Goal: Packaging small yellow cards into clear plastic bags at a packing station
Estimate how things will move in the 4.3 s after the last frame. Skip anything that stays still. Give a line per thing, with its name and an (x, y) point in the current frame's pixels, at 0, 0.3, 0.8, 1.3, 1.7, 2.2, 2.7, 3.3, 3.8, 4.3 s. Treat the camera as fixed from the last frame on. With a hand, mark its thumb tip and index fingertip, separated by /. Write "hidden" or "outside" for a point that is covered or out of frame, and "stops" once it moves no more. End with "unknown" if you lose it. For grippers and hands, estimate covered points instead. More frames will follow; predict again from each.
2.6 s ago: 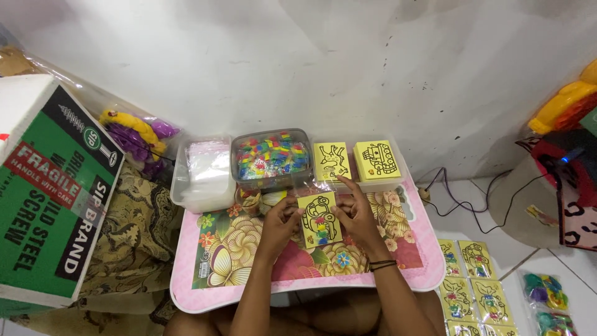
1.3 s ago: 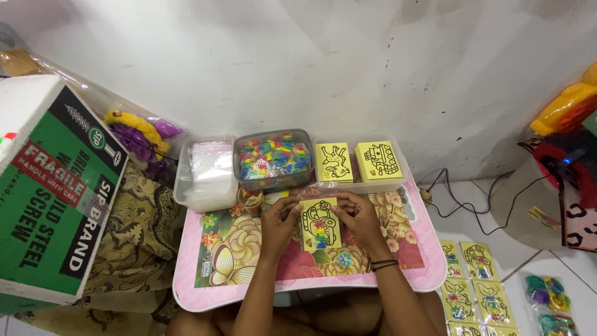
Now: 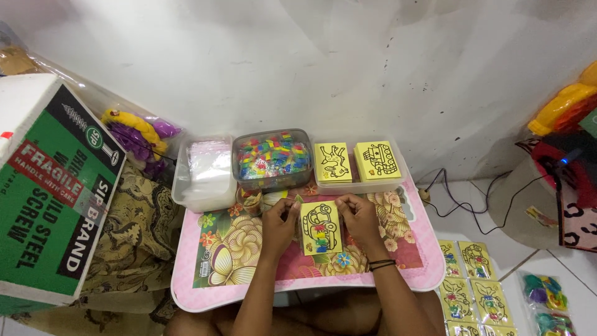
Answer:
left hand: (297, 202)/(299, 209) (299, 203)/(303, 210) (295, 201)/(298, 211) (284, 200)/(292, 205) (298, 207)/(297, 193) (291, 205)/(290, 200) (306, 213)/(310, 204) (311, 221)/(311, 201) stops
right hand: (338, 200)/(334, 206) (338, 201)/(334, 206) (333, 203)/(332, 205) (335, 202)/(332, 207) (335, 202)/(332, 206) (331, 208)/(334, 211) (324, 213)/(321, 205) (315, 226)/(311, 204) stops

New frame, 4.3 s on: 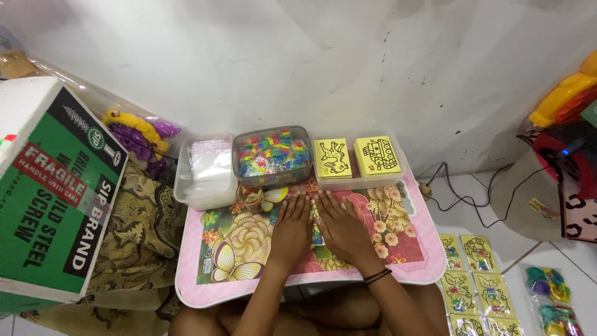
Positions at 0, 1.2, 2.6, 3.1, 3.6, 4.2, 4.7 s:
left hand: (313, 218)/(310, 199) (312, 217)/(311, 195) (309, 217)/(303, 195) (304, 212)/(297, 192) (305, 213)/(302, 202) (303, 211)/(302, 213) (300, 211)/(301, 214)
right hand: (317, 222)/(313, 200) (326, 214)/(330, 197) (344, 210)/(351, 187) (344, 211)/(351, 188) (345, 209)/(345, 196) (342, 208)/(340, 206) (342, 208)/(340, 206)

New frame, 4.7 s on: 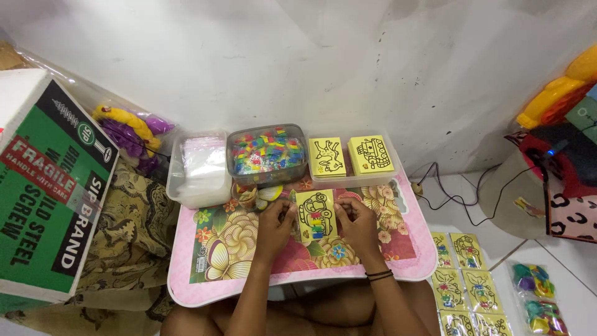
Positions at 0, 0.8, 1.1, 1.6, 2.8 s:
yellow car card in clear bag: (316, 216) (319, 215) (319, 216) (339, 209) outside
right hand: (337, 205)/(334, 203) (338, 204)/(337, 202) (338, 206)/(335, 203) (361, 203)/(358, 202) outside

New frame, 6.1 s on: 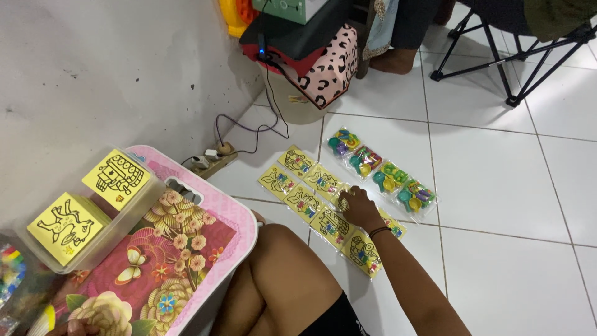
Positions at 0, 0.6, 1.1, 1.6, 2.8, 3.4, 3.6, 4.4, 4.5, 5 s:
empty clear plastic bag: hidden hidden hidden hidden outside outside outside (61, 326) (88, 318) (92, 297)
right hand: (345, 213)/(341, 197) (344, 208)/(343, 196) (245, 202)/(239, 194) (84, 330)/(84, 324) (113, 293)/(122, 291) (114, 298)/(120, 296) (113, 299)/(122, 298) (99, 276)/(91, 298) (96, 289)/(98, 293) (107, 263)/(109, 264)

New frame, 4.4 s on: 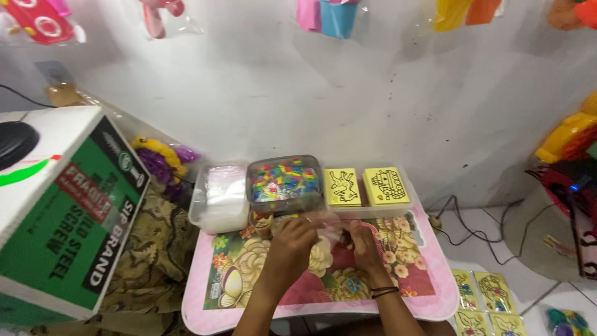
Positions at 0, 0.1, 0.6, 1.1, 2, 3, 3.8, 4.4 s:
empty clear plastic bag: (319, 227) (326, 236) (329, 227) (334, 223) (334, 222) (330, 224) (333, 224) (336, 232)
left hand: (313, 235)/(318, 237) (320, 246)/(332, 246) (306, 253)/(313, 250) (303, 230)/(296, 222) (314, 223)/(310, 237) (310, 224)/(311, 234) (308, 224)/(313, 244) (315, 231)/(316, 232)
right hand: (351, 222)/(328, 227) (344, 227)/(331, 228) (353, 218)/(353, 220) (366, 212)/(367, 215) (360, 218)/(354, 222) (360, 216)/(343, 213) (366, 228)/(356, 213) (365, 227)/(350, 218)

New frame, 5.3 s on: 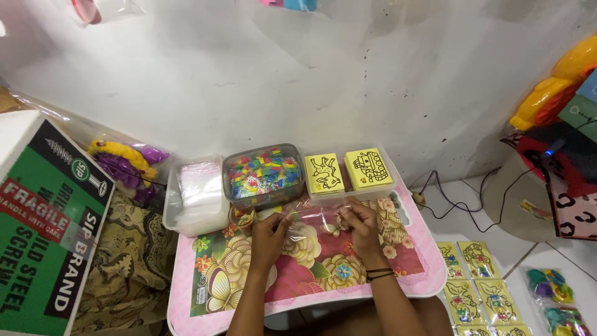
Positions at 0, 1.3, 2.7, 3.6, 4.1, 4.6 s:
yellow ship card: (368, 167) (368, 167) (368, 158) (365, 186) (363, 206) (368, 203)
right hand: (342, 208)/(335, 216) (351, 202)/(345, 199) (350, 175)/(358, 176) (388, 187)/(377, 184) (369, 209)/(380, 194) (378, 203)/(388, 188)

